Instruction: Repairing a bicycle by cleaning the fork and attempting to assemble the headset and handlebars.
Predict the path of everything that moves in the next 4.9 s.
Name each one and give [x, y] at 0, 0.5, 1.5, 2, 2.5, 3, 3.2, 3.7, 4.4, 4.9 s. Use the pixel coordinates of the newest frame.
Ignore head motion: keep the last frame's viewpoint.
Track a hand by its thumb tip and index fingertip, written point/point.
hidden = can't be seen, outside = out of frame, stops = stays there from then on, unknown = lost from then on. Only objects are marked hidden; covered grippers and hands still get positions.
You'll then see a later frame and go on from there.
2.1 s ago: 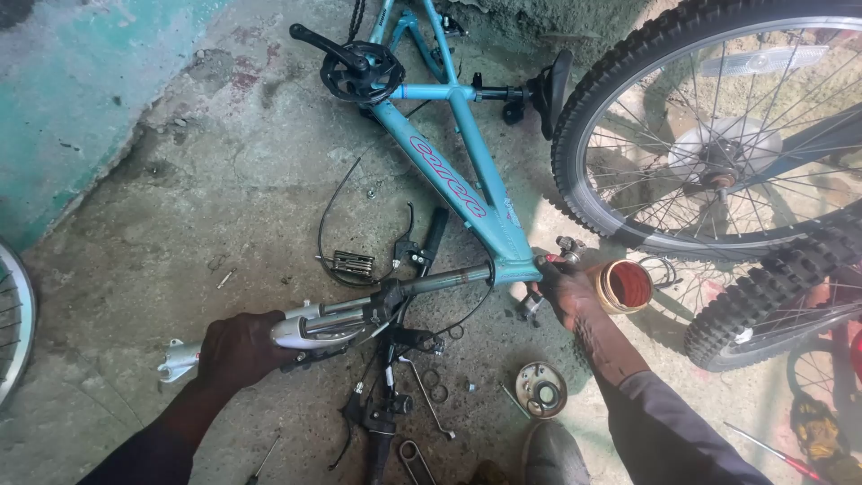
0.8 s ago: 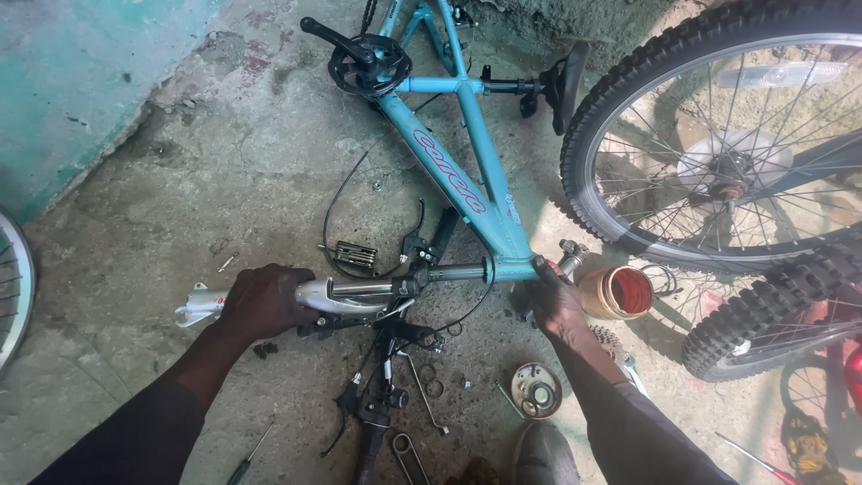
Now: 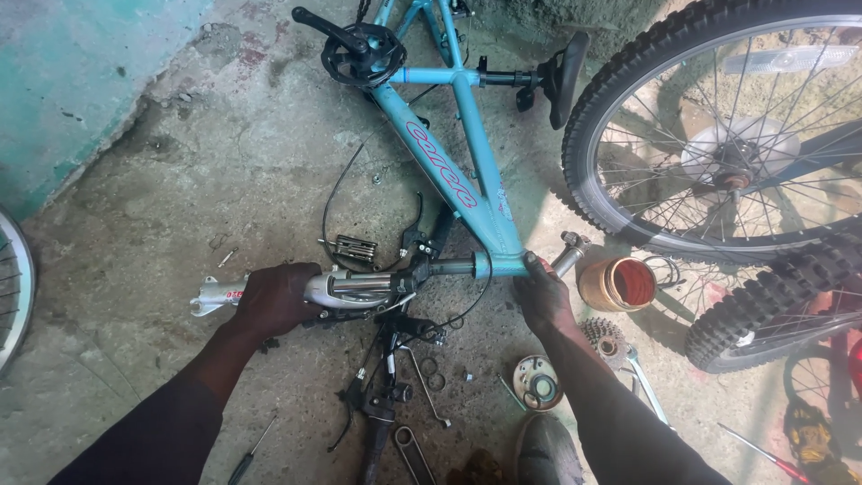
light blue bicycle frame with saddle: [436, 132] [437, 131] [265, 9] [257, 51] [274, 25] [277, 22] [288, 32] [267, 31] [288, 14] outside
silver and black suspension fork: [347, 290] [348, 287] [321, 242] [246, 281] [277, 250] [300, 245] [316, 244] [327, 241] [356, 255] [356, 259]
red-greased headset bearing ring: hidden hidden [291, 57] [311, 65] [310, 68] [320, 69] [337, 76] [352, 39] [369, 86] [351, 96]
left hand: [316, 308]/[318, 280] [325, 303]/[320, 282] [283, 305]/[292, 271] [227, 255]/[221, 237] [317, 278]/[327, 298] [266, 208]/[227, 193] [280, 214]/[285, 221] [299, 209]/[307, 224] [312, 225]/[322, 244] [299, 241]/[323, 195]
right hand: [528, 252]/[530, 261] [529, 253]/[533, 260] [237, 134]/outside [257, 140]/outside [259, 141]/outside [264, 134]/[331, 7] [273, 144]/[359, 22] [249, 108]/[307, 42] [305, 168]/[334, 127] [293, 176]/[315, 125]

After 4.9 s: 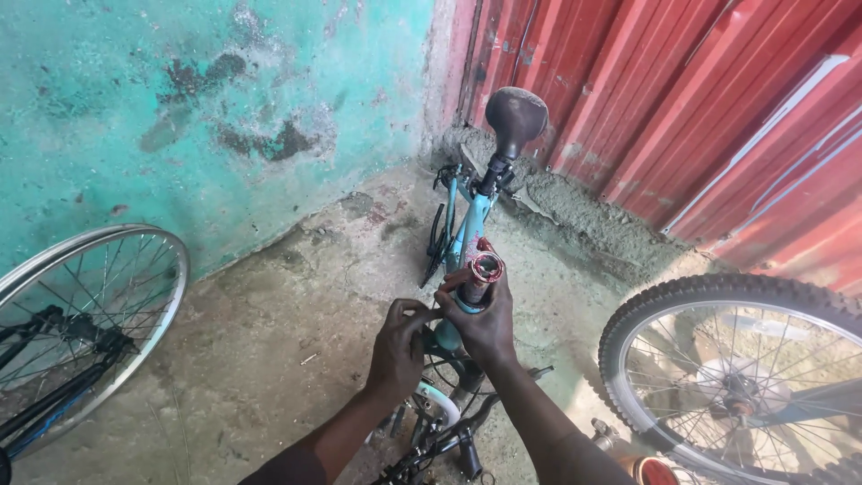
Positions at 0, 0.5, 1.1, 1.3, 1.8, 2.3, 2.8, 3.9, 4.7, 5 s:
left hand: [411, 343]/[441, 317] [435, 332]/[449, 325] [457, 370]/[445, 331] [458, 363]/[446, 330] [473, 348]/[440, 338] [475, 342]/[443, 336] [474, 343]/[443, 336] [470, 343]/[441, 338] stops
right hand: [437, 299]/[459, 275] [441, 297]/[482, 255] [440, 304]/[467, 254] [440, 303]/[461, 265] [443, 313]/[486, 243] [474, 288]/[546, 224] [470, 291]/[528, 229] [465, 304]/[496, 246] [458, 297]/[476, 250] [454, 295]/[470, 249]

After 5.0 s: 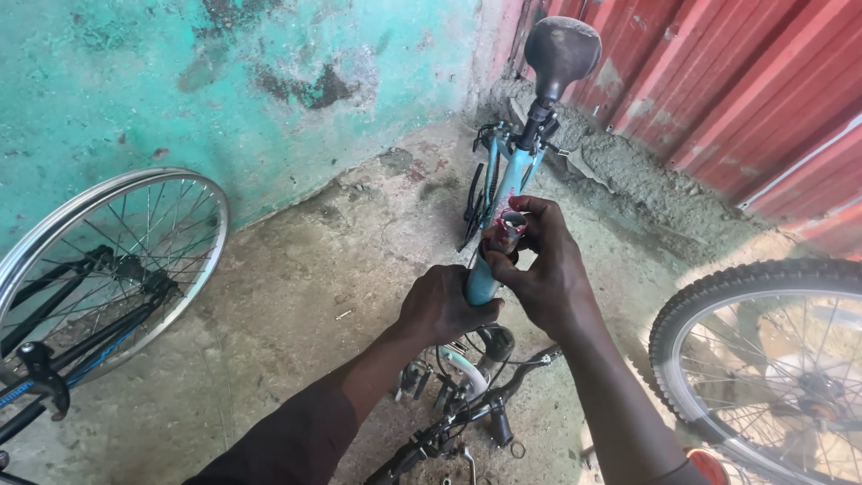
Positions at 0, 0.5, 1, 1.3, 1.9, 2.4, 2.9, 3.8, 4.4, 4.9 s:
red-greased headset bearing ring: [509, 225] [516, 232] [509, 262] [507, 263] [509, 265] [511, 265] stops
right hand: [490, 257]/[511, 206] [490, 260]/[525, 215] [508, 288]/[583, 208] [536, 296]/[545, 262] [516, 296]/[529, 258] [506, 304]/[531, 259] [484, 314]/[501, 252] [461, 330]/[485, 295] [496, 259]/[527, 216] [510, 309]/[533, 252]

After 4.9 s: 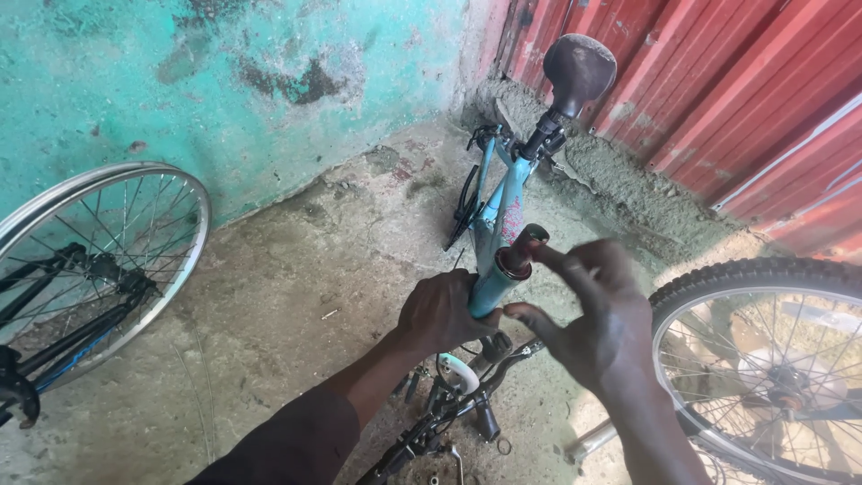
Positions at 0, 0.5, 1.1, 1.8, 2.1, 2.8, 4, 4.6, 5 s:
light blue bicycle frame with saddle: [513, 187] [515, 188] [516, 188] [523, 189] [522, 186] [530, 190] [532, 191] [543, 205] [539, 208]
right hand: [513, 309]/[536, 254] [500, 315]/[517, 260] [525, 303]/[532, 256] [515, 330]/[549, 268] [499, 335]/[538, 264] [514, 342]/[553, 280] [498, 335]/[538, 275] [512, 371]/[529, 332] [585, 407]/[588, 390]

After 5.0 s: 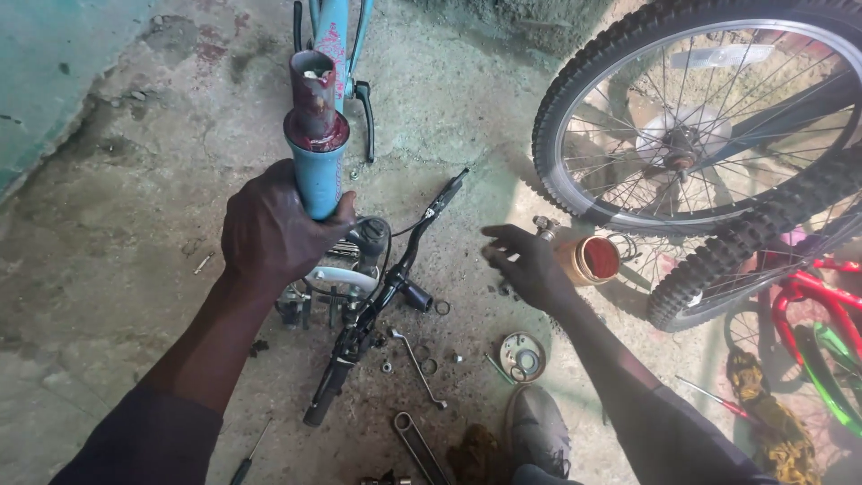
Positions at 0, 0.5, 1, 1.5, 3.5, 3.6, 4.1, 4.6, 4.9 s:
light blue bicycle frame with saddle: [330, 30] [335, 51] [327, 49] [323, 62] outside outside outside outside outside
silver and black suspension fork: [333, 260] [334, 257] [330, 258] [330, 258] [319, 252] [321, 259] [324, 258] [314, 259] [320, 254]
red-greased headset bearing ring: [317, 131] [295, 122] [284, 126] [290, 121] [310, 121] [310, 127] [316, 115] [318, 125] [322, 126]
black headset cover ring: hidden hidden hidden hidden hidden hidden [383, 143] [360, 187] [359, 191]
left hand: [345, 198]/[304, 194] [337, 195]/[290, 190] [331, 193]/[284, 197] [330, 195]/[296, 197] [331, 199]/[294, 189] [334, 202]/[299, 191] [336, 192]/[299, 176] [333, 199]/[303, 188] [343, 215]/[329, 188]
right hand: [485, 251]/[486, 231] [512, 308]/[513, 299] [525, 336]/[520, 322] [522, 380]/[517, 372] unknown

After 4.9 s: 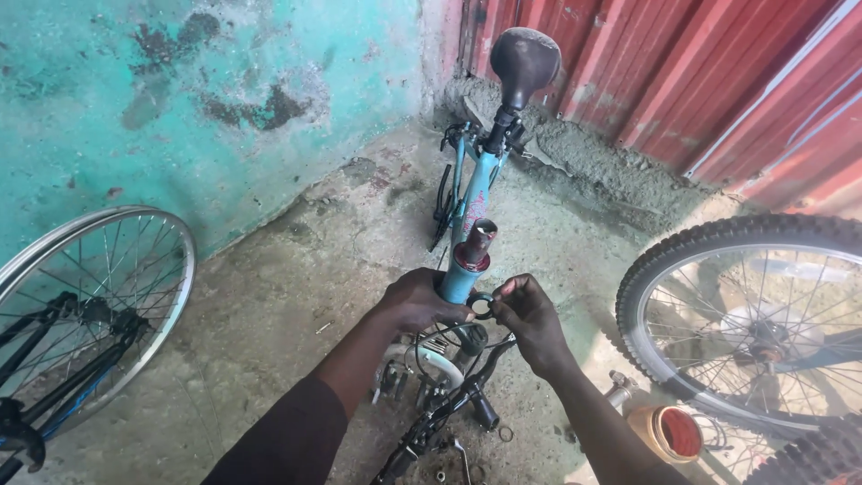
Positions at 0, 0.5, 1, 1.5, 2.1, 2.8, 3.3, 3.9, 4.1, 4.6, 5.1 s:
black headset cover ring: [481, 306] [475, 304] [474, 303] [471, 301] [473, 302] [481, 299] [506, 217] [477, 225] stops
thin headset compression ring: hidden [497, 300] [507, 217] [467, 222] [480, 227] [480, 227] [479, 226] hidden hidden hidden hidden
right hand: [491, 306]/[502, 295] [493, 303]/[497, 295] [519, 227]/[521, 226] [461, 235]/[459, 221] [500, 279]/[499, 276] [491, 306]/[493, 299] [527, 221]/[529, 207] [499, 224]/[493, 216] [506, 220]/[497, 208] [457, 280]/[458, 221] [448, 272]/[461, 220]

